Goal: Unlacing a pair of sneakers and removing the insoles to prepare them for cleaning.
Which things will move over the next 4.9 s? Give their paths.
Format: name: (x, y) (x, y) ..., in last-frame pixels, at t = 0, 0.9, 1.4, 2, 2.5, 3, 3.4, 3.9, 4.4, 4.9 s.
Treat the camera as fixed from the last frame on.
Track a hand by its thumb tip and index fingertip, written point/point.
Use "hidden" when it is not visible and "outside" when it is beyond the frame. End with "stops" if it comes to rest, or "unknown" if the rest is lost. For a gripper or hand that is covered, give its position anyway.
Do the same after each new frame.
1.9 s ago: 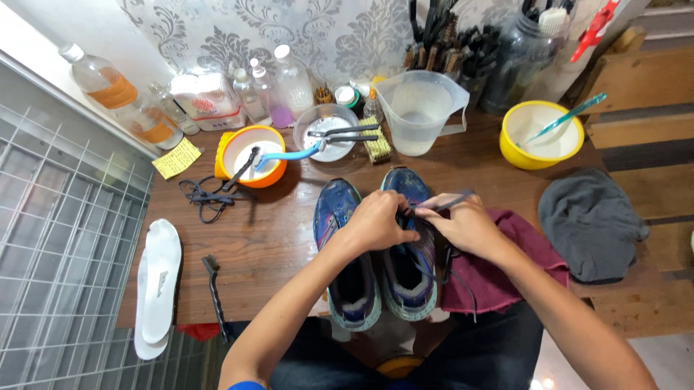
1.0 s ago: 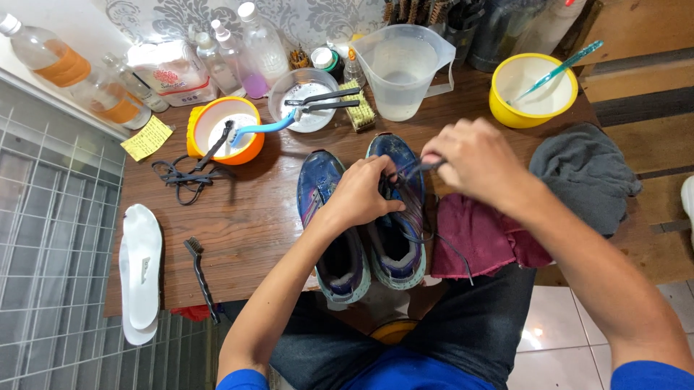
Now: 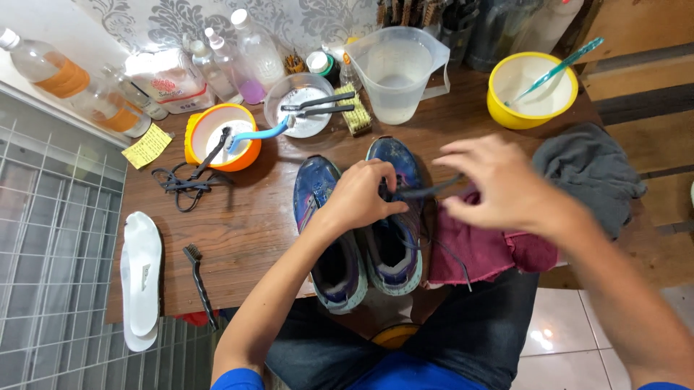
blue and purple sneaker: (394, 217) (395, 225) (394, 224) (395, 224) (395, 224) (398, 227) stops
dark gray shoelace: (428, 195) (415, 195) (426, 207) (401, 207) (397, 203) stops
left hand: (407, 210)/(389, 193) (403, 200)/(402, 185) (397, 196)/(399, 188) (390, 190)/(385, 175) (377, 186)/(378, 185) (379, 176)/(379, 176) (374, 180)/(366, 160) (371, 191)/(374, 187) (375, 198)/(373, 189) (377, 196)/(374, 191)
right hand: (448, 207)/(436, 160) (413, 183)/(408, 191) (439, 191)/(445, 205) (392, 188)/(398, 185) (395, 185)/(391, 183) (388, 183)/(386, 175) (382, 185)/(376, 177) (379, 192)/(383, 181) (373, 187)/(381, 189) (377, 174)/(376, 177)

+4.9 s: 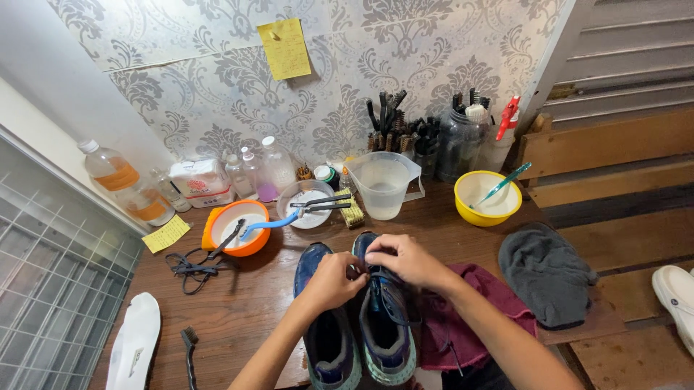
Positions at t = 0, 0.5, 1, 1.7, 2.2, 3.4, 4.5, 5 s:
left hand: (367, 277)/(364, 274) (366, 275)/(365, 273) (367, 273)/(364, 272) (366, 277)/(362, 273) (365, 273)/(360, 271) (364, 282)/(360, 269) (380, 285)/(378, 260) (382, 289)/(376, 261)
right hand: (367, 256)/(366, 259) (373, 238)/(371, 238) (367, 262)/(375, 264) (381, 224)/(381, 229) (365, 248)/(366, 245) (385, 255)/(382, 237) (383, 276)/(386, 274) (383, 271)/(383, 255)

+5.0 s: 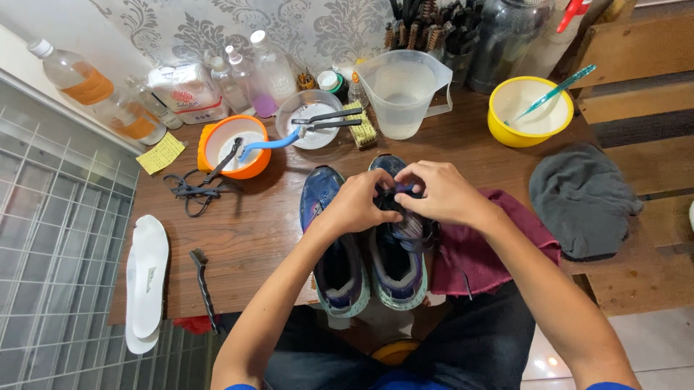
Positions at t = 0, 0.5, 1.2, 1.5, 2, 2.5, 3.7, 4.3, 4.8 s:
dark gray shoelace: (403, 199) (398, 204) (404, 193) (407, 201) (408, 196) (405, 209) (405, 209) (434, 189) (387, 193)
left hand: (397, 219)/(391, 188) (396, 220)/(391, 188) (404, 222)/(393, 186) (400, 220)/(390, 190) (398, 221)/(385, 195) (396, 223)/(382, 198) (397, 222)/(377, 204) (399, 226)/(373, 208) (361, 183)/(376, 174)
right hand: (398, 199)/(400, 182) (399, 201)/(400, 195) (404, 180)/(411, 170) (411, 183)/(411, 184) (403, 188)/(408, 188) (394, 199)/(397, 186) (407, 172)/(402, 169) (449, 137)/(450, 144) (394, 190)/(389, 185)

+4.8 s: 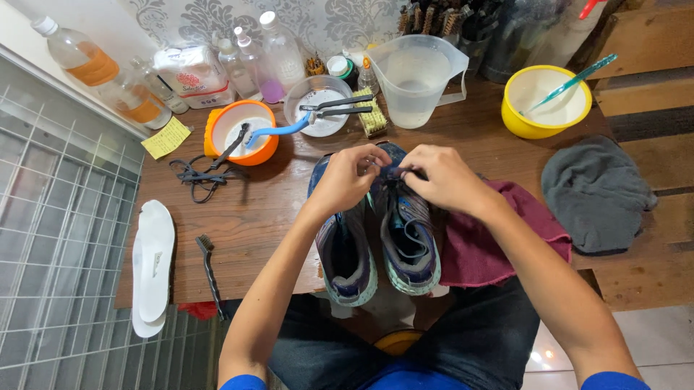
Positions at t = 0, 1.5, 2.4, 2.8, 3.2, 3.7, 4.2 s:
dark gray shoelace: (399, 179) (414, 174) (398, 161) (402, 155) (419, 145) (392, 160) (403, 136)
left hand: (373, 168)/(389, 159) (389, 185)/(388, 178) (394, 150)/(395, 139) (394, 189)/(392, 171) (390, 177)/(389, 177) (392, 138)/(391, 131) (392, 196)/(388, 183)
right hand: (406, 176)/(401, 171) (416, 138)/(408, 145) (390, 170)/(391, 168) (391, 158)/(388, 161) (422, 94)/(427, 113) (393, 165)/(387, 158) (412, 110)/(407, 124)

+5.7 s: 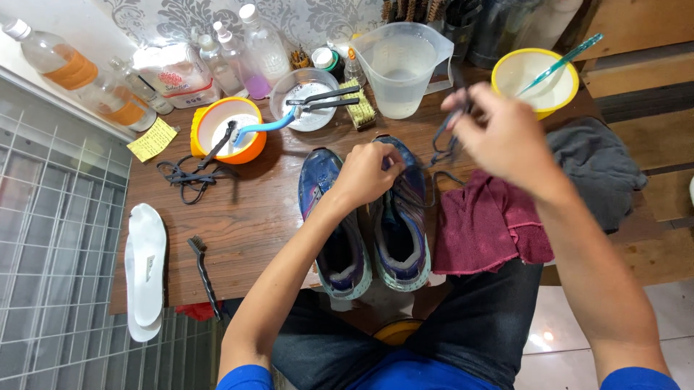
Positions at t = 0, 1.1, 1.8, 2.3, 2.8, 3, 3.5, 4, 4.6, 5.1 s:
dark gray shoelace: (447, 139) (413, 161) (565, 45) (516, 72) (323, 109) (246, 128) (184, 177) (158, 189) (191, 184) (195, 185)
left hand: (400, 167)/(402, 164) (358, 168)/(348, 166) (407, 189)/(397, 166) (434, 158)/(435, 99) (317, 147)/(327, 146) (220, 151)/(226, 128) (135, 178)/(121, 172) (152, 187)/(156, 177) (184, 212)/(175, 170) (396, 232)/(392, 206)
right hand: (453, 126)/(454, 113) (421, 163)/(422, 156) (660, 12)/(636, 14) (535, 21)/(561, 21) unknown

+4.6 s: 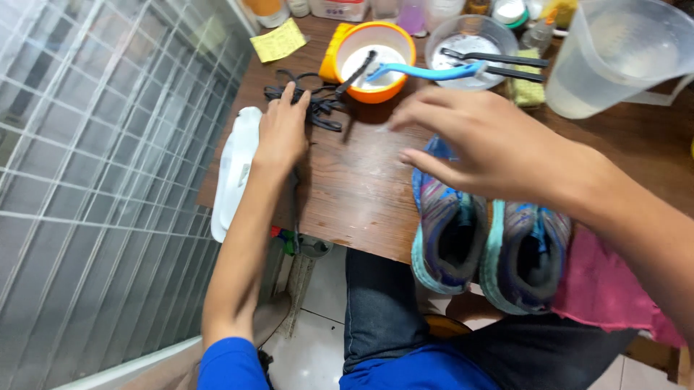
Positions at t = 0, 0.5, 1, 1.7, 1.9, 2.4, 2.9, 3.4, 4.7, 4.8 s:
blue and purple sneaker: (525, 238) (536, 222) (530, 220) (526, 221) (527, 222) (530, 222) (521, 226) (541, 219) stops
left hand: (297, 131)/(305, 84) (546, 251)/(557, 221) (531, 238)/(528, 229) (539, 236)/(523, 235) (535, 234)/(524, 234) (540, 225)/(525, 222) (511, 243)/(518, 228) (546, 196)/(545, 198) (529, 223)/(533, 221) (535, 223)/(540, 217)
right hand: (406, 156)/(395, 131) (555, 259)/(559, 238) (558, 262)/(550, 240) (540, 260)/(557, 245) (548, 253)/(559, 247) (547, 254)/(560, 247) (536, 256)/(561, 213) (586, 242)/(615, 208) (604, 232)/(596, 217) (597, 233)/(587, 225)

